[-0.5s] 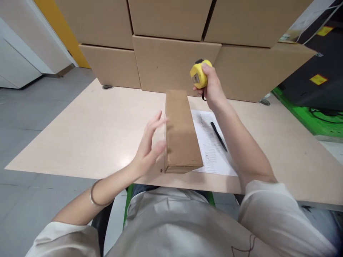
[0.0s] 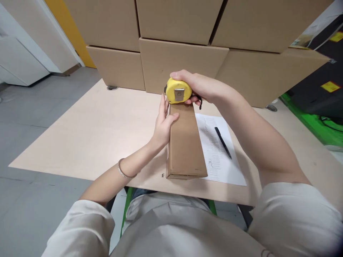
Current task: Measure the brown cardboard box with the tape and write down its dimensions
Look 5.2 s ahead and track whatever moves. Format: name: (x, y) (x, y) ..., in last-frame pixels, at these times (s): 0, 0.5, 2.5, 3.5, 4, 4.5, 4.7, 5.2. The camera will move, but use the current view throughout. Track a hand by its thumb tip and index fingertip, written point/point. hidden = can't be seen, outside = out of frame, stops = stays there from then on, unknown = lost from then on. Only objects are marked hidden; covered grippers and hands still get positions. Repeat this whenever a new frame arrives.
small brown cardboard box: (185, 140) (186, 138) (175, 152) (176, 147) (176, 151) (175, 137) (176, 133) (172, 143)
yellow tape measure: (178, 91) hidden (164, 114) (207, 115) (162, 111) (203, 93) (234, 98) (224, 147)
left hand: (176, 113)/(164, 89) (176, 114)/(173, 93) (164, 126)/(152, 108) (162, 127)/(154, 111) (158, 130)/(152, 116) (148, 155)/(141, 135) (132, 123)/(137, 117) (146, 129)/(147, 119)

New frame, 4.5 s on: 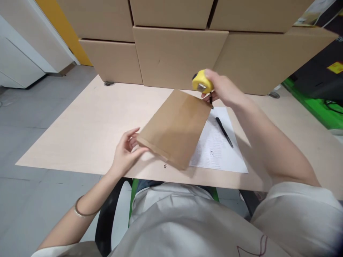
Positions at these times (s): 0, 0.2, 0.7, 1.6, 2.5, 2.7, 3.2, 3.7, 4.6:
small brown cardboard box: (175, 128) (176, 123) (173, 135) stops
yellow tape measure: (203, 81) (234, 83) (225, 135) (140, 112) (220, 115) (221, 116) (222, 118) (221, 115) (174, 121)
left hand: (149, 147)/(141, 128) (131, 115)/(136, 110) (146, 122)/(146, 112) (149, 124)/(147, 119) (147, 124)/(138, 110) (146, 124)/(139, 110) (147, 124)/(140, 110) (147, 124)/(139, 111) (147, 124)/(145, 112)
right hand: (202, 70)/(200, 88) (243, 69)/(226, 84) (223, 123)/(217, 136) (123, 98)/(142, 115) (219, 104)/(218, 117) (221, 105)/(222, 118) (220, 107)/(222, 119) (219, 104)/(218, 115) (166, 129)/(168, 111)

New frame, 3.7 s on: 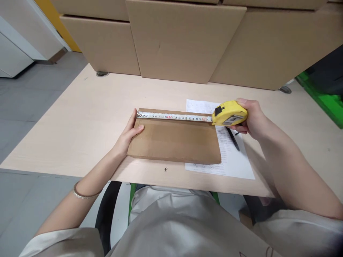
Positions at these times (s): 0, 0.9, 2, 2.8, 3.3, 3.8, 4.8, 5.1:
small brown cardboard box: (175, 136) (173, 135) (166, 135) stops
yellow tape measure: (230, 114) (176, 120) (179, 123) stops
black pen: (233, 138) (233, 138) (272, 149) (272, 148) (272, 148) (273, 148) (276, 149) (277, 150)
left hand: (145, 124)/(136, 107) (145, 124)/(143, 108) (145, 124)/(139, 109) stops
right hand: (228, 101)/(226, 114) (167, 130)/(169, 108) (233, 146)/(241, 150) (226, 152)/(241, 155) (227, 153)/(242, 156) (227, 152)/(243, 155) stops

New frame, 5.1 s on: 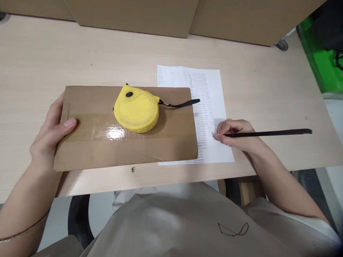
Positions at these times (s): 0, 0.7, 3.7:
small brown cardboard box: (128, 126) (131, 126) (149, 119)
yellow tape measure: (136, 109) (136, 109) outside
black pen: (263, 133) (243, 109) (211, 123)
left hand: (80, 120)/(74, 90) (82, 119)/(74, 90) (112, 62)/outside
right hand: (208, 137)/(226, 140) (211, 124)/(232, 134) unknown

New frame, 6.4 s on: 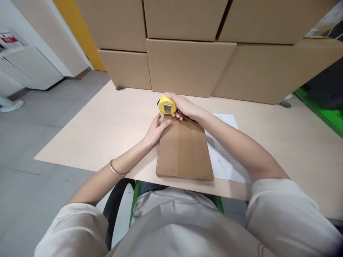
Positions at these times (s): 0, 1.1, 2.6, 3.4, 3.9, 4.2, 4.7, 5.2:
small brown cardboard box: (184, 148) (182, 147) (183, 142) (182, 138) stops
yellow tape measure: (167, 105) (211, 114) (190, 100) (234, 138) (163, 112) (166, 115) (231, 122) (229, 123)
left hand: (172, 120)/(170, 113) (171, 119)/(162, 108) (167, 181)/(155, 140) (160, 120)/(156, 113) (160, 129)/(160, 115) (159, 130)/(156, 113) stops
right hand: (160, 88)/(166, 107) (212, 100)/(210, 114) (183, 94)/(192, 103) (238, 125)/(226, 137) (154, 99)/(167, 111) (151, 104)/(165, 115) (227, 112)/(230, 123) (225, 112)/(226, 122)

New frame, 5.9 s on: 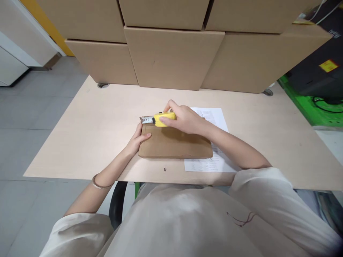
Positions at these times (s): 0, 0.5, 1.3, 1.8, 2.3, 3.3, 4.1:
yellow tape measure: (165, 119) (181, 130) stops
right hand: (158, 117)/(168, 115) (176, 139)/(181, 120) (225, 140)/(236, 144) (219, 151)/(229, 155) (218, 152)/(230, 155) (219, 151)/(231, 155) (220, 150)/(232, 155)

